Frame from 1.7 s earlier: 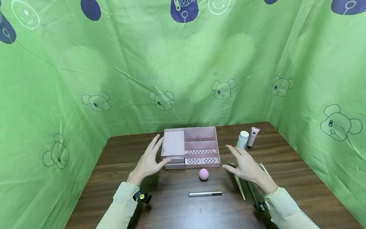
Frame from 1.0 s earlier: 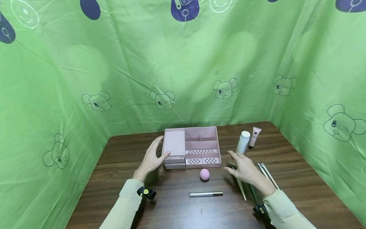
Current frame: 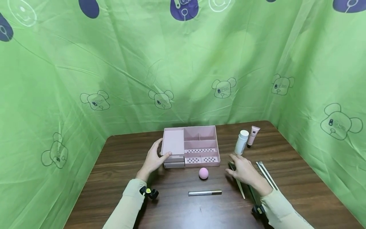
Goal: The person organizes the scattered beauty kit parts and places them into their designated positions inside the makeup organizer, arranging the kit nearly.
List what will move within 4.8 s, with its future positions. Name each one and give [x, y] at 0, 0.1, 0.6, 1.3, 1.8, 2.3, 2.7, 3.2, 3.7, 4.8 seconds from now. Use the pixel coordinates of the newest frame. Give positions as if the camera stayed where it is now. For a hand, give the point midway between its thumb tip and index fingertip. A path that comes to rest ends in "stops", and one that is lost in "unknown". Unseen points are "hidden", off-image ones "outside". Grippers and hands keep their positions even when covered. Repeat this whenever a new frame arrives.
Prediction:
cream-handled makeup brush: [238, 183] [238, 183] [238, 183] [236, 182] [236, 181] [233, 176] [229, 168] [219, 157] [208, 146] [176, 133]
right hand: [227, 163] [228, 164] [230, 168] [230, 171] [231, 170] [227, 162] [224, 156] [215, 145] [202, 134] [172, 121]

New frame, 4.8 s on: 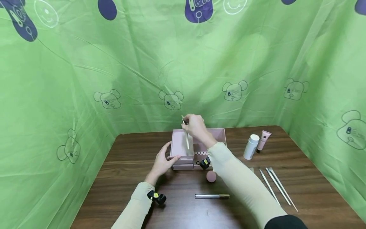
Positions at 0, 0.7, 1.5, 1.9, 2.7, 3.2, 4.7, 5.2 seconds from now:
cream-handled makeup brush: [186, 134] [178, 139] [181, 144] stops
right hand: [182, 122] [176, 126] [177, 125] [184, 125] [207, 132] [225, 142] [252, 168] [252, 174]

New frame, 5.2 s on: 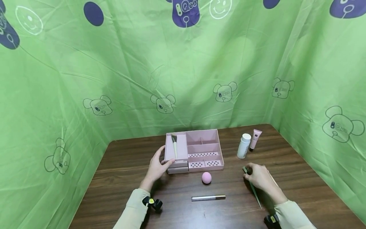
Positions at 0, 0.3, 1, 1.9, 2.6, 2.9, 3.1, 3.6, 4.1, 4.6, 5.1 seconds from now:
green-handled makeup brush: [252, 187] [252, 187] [251, 185] [236, 168] [219, 155] [214, 151] [209, 148] [200, 144] [188, 140] [180, 138] [177, 145]
right hand: [246, 173] [246, 174] [244, 170] [230, 153] [213, 140] [207, 136] [203, 134] [194, 128] [182, 126] [176, 127] [175, 130]

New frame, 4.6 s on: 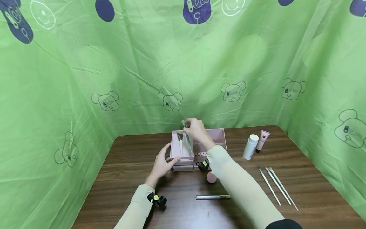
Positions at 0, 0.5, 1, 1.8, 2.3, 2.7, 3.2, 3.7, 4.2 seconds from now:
green-handled makeup brush: [187, 137] [183, 143] [186, 146] stops
right hand: [183, 126] [181, 128] [182, 128] [188, 128] [199, 130] [209, 134] [234, 141] [258, 151] [271, 160]

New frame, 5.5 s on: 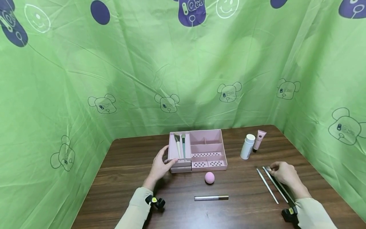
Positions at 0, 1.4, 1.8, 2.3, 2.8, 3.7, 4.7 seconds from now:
long thin white makeup brush: [281, 186] [269, 176] [256, 166] [241, 155] [229, 148] [212, 140] [196, 138]
right hand: [272, 171] [259, 151] [248, 144] [235, 136] [223, 130] [206, 121] [192, 120]

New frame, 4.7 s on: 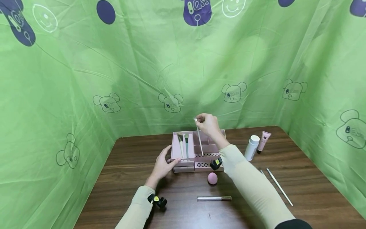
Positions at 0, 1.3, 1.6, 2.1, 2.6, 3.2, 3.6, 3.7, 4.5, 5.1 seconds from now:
long thin white makeup brush: [200, 138] [192, 149] stops
right hand: [195, 120] [191, 126] [192, 126] [195, 126] [205, 125] [222, 130] [233, 134] [237, 135] [262, 148] [270, 155]

